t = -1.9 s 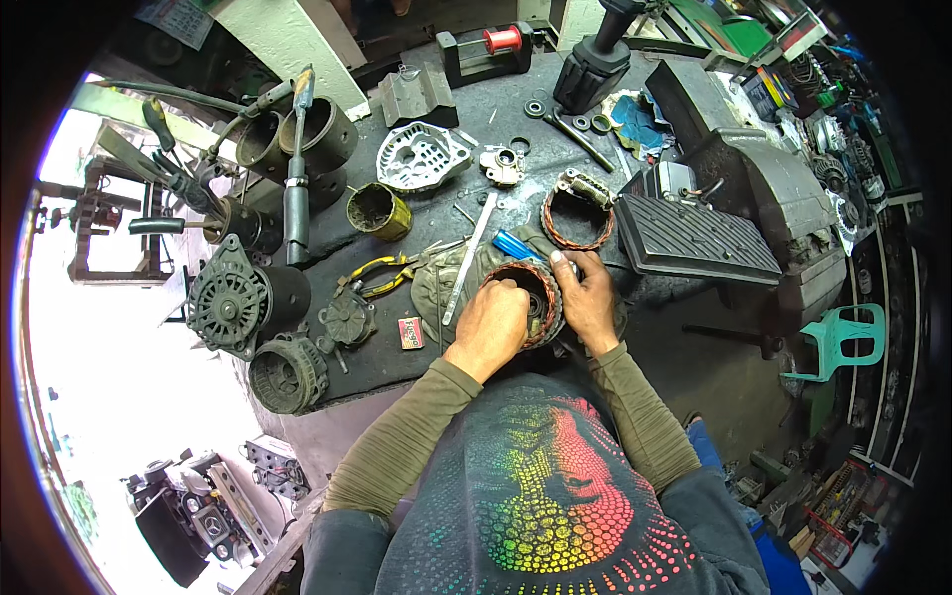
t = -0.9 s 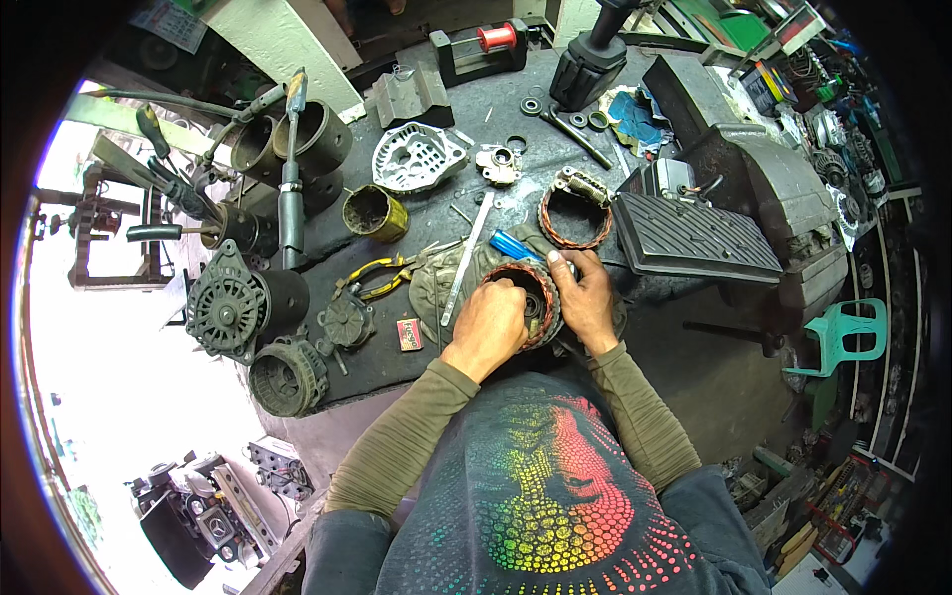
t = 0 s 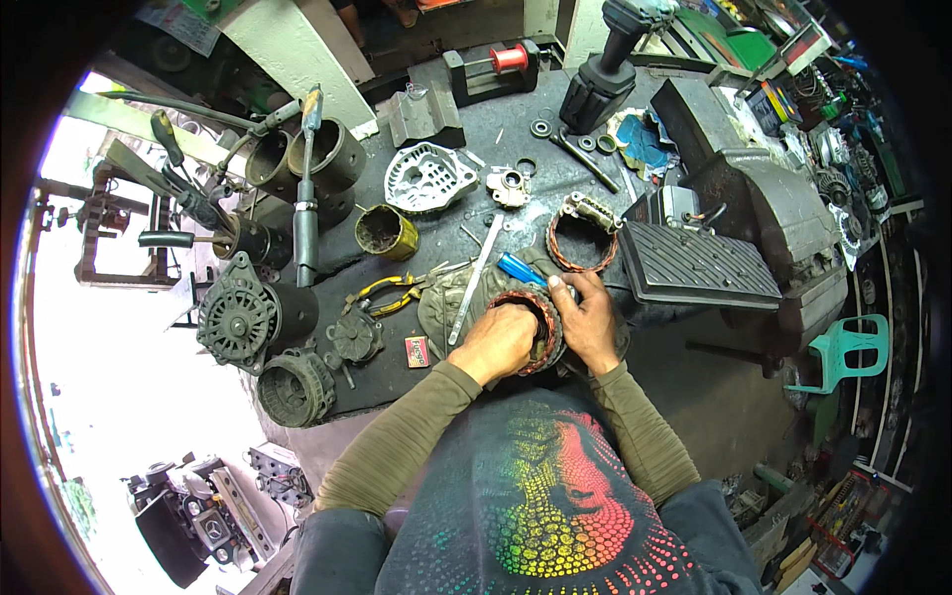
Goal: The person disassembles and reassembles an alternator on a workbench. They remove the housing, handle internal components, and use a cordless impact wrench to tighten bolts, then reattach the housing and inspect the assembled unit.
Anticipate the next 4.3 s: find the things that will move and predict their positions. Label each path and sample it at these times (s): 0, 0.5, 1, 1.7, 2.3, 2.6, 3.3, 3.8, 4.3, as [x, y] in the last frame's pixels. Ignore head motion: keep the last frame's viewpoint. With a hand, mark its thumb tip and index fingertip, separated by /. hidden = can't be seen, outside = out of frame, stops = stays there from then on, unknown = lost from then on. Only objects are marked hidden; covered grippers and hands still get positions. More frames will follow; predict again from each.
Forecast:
alternator rear housing with copper stator: [530, 330] [508, 333] hidden hidden [501, 367] [496, 371] [505, 343] hidden hidden
coiled wire pin: hidden hidden [547, 334] [545, 354] [548, 380] [539, 376] hidden hidden hidden
right hand: [551, 281]/[559, 283] [497, 273]/[519, 274] [557, 335]/[552, 335] [549, 352]/[549, 348] [548, 382]/[545, 395] [545, 384]/[540, 376] [543, 370]/[542, 364] [557, 362]/[554, 363] [557, 366]/[556, 362]

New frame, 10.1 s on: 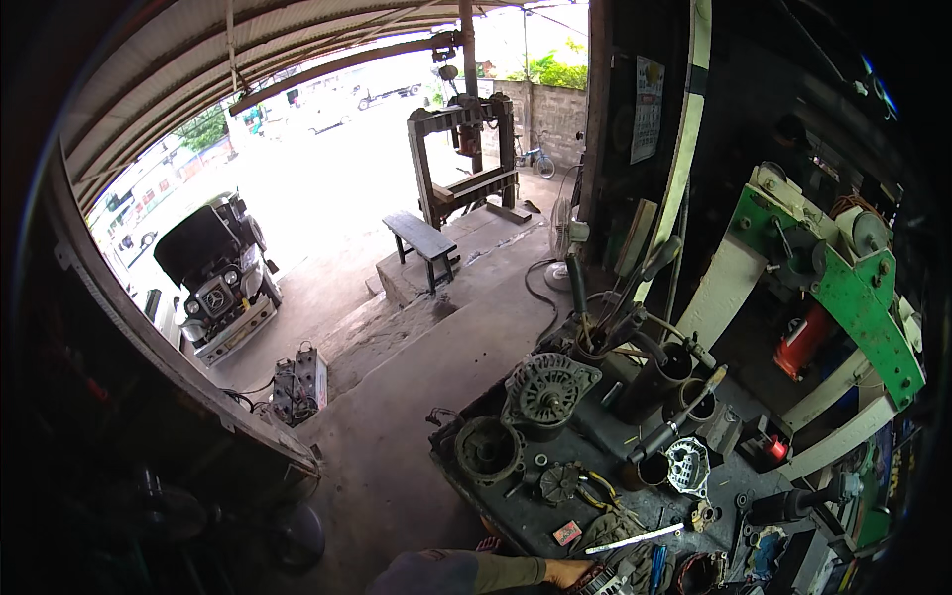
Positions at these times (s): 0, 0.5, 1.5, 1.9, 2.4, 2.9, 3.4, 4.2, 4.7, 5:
alternator rear housing with copper stator: [602, 583] [606, 577] [609, 574] [606, 573] [611, 574] [617, 570] [646, 568] outside outside outside
left hand: [582, 593]/[594, 586] [587, 588]/[601, 578] [594, 592]/[601, 585] [594, 573]/[598, 567] [600, 582]/[609, 579] [603, 582]/[615, 570] [621, 575]/[634, 555] outside [571, 521]/[578, 512] [606, 594]/[633, 568]

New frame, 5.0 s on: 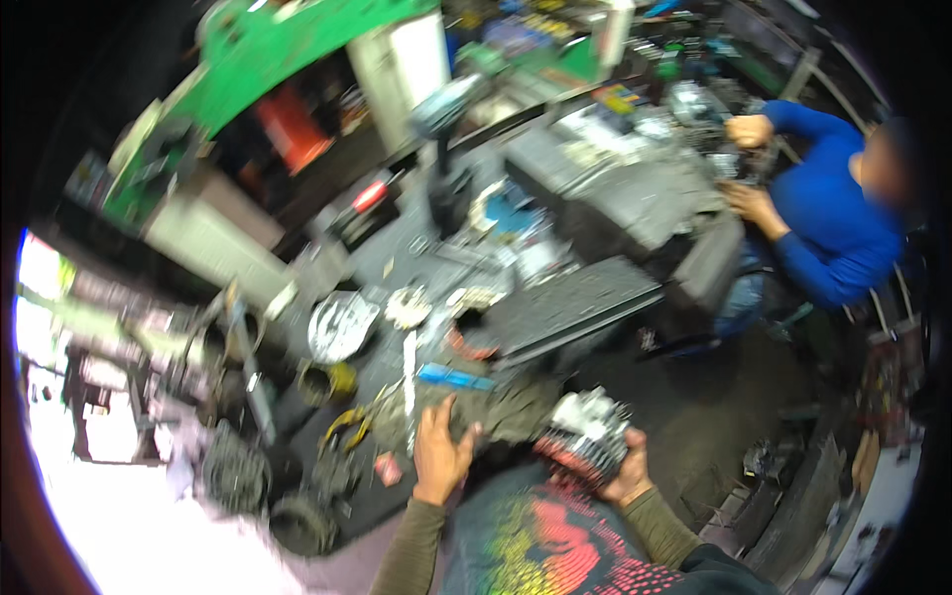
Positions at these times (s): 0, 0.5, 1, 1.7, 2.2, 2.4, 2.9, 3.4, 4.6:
alternator rear housing with copper stator: [585, 437] [591, 428] [636, 418] [678, 471] [708, 475] [727, 464] [765, 441] hidden [765, 399]
alternator front housing with rotor and pulley: hidden hidden hidden hidden hidden hidden [647, 204] [647, 204] [690, 109]
coiled wire pin: [623, 414] [638, 413] [673, 396] hidden hidden hidden hidden hidden hidden
dirty olive-grey rag: [491, 411] [508, 391] [457, 369] stops
blue-handled screwdriver: [452, 378] [414, 360] [411, 332] stops
left hand: [477, 432]/[451, 399] [459, 377]/[447, 358] [476, 430]/[465, 409] outside/[755, 594] [749, 578]/[752, 567] [780, 449]/[779, 437] [629, 152]/[622, 148] [700, 151]/[692, 130] [727, 126]/[687, 66]
right hand: [632, 428]/[566, 425] [638, 431]/[590, 411] [680, 413]/[629, 399] [707, 503]/[674, 476] [737, 499]/[710, 475] [761, 490]/[740, 463] [771, 433]/[755, 427] [761, 401]/[747, 405] [787, 389]/[763, 373]

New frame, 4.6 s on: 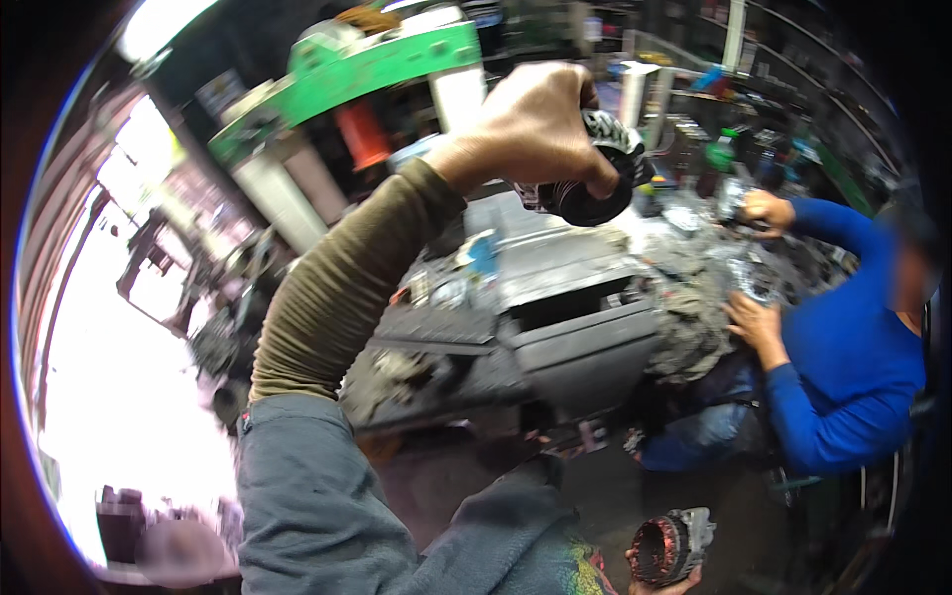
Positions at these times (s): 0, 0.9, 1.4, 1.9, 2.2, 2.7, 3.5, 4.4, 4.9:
alternator rear housing with copper stator: [669, 546] [421, 476] [368, 435] [363, 431] [330, 403] [321, 390] [345, 397] [341, 397] [353, 404]
alternator front housing with rotor and pulley: [585, 168] [370, 356] [361, 397] [350, 394] [350, 394] [332, 404] [353, 410] [351, 411] [363, 412]
coiled wire pin: hidden [460, 453] [410, 398] [413, 396] [374, 385] [346, 395] [364, 402] [363, 411] [366, 417]
left hand: [598, 181]/[574, 119] [365, 405]/[361, 381] [348, 435]/[355, 422] [326, 423]/[324, 413] [325, 402]/[325, 394] [296, 377]/[311, 373] [324, 390]/[333, 383] [326, 378]/[332, 377] [334, 383]/[347, 387]
right hand: [699, 548]/[687, 518] [444, 486]/[445, 441] [374, 432]/[397, 416] [363, 435]/[396, 413] [319, 428]/[365, 381] [324, 428]/[330, 364] [344, 431]/[348, 371] [349, 434]/[351, 377] [349, 438]/[355, 378]

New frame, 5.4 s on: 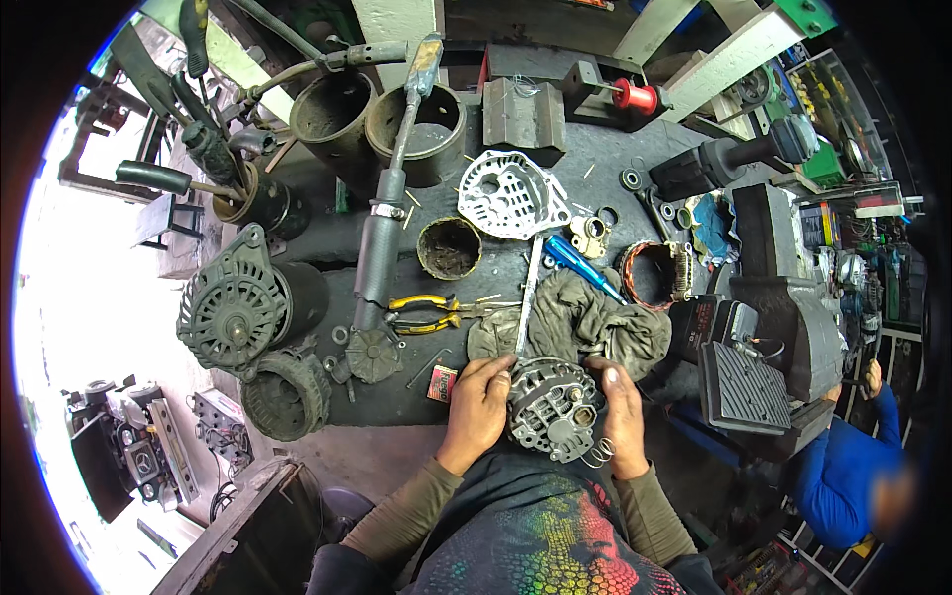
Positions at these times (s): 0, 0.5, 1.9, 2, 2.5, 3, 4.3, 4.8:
alternator rear housing with copper stator: [552, 408] [546, 404] [548, 399] [556, 397] [572, 365] [560, 376] [537, 391] [533, 389]
alternator front housing with rotor and pulley: [540, 399] [536, 399] [540, 394] [547, 392] hidden hidden [536, 373] [531, 371]
coiled wire pin: [598, 452] [596, 451] hidden hidden hidden hidden hidden [606, 473]
left hand: [502, 375]/[510, 360] [504, 358]/[509, 358] [516, 358]/[518, 367] [524, 355]/[520, 366] [571, 374]/[553, 358] [565, 378]/[551, 362] [539, 424]/[517, 346] [520, 424]/[523, 340]
right hand: [610, 372]/[587, 368] [591, 363]/[571, 361] [587, 360]/[578, 361] [588, 356]/[578, 356] [590, 362]/[590, 338] [588, 362]/[592, 341] [586, 471]/[583, 473] [595, 483]/[598, 465]

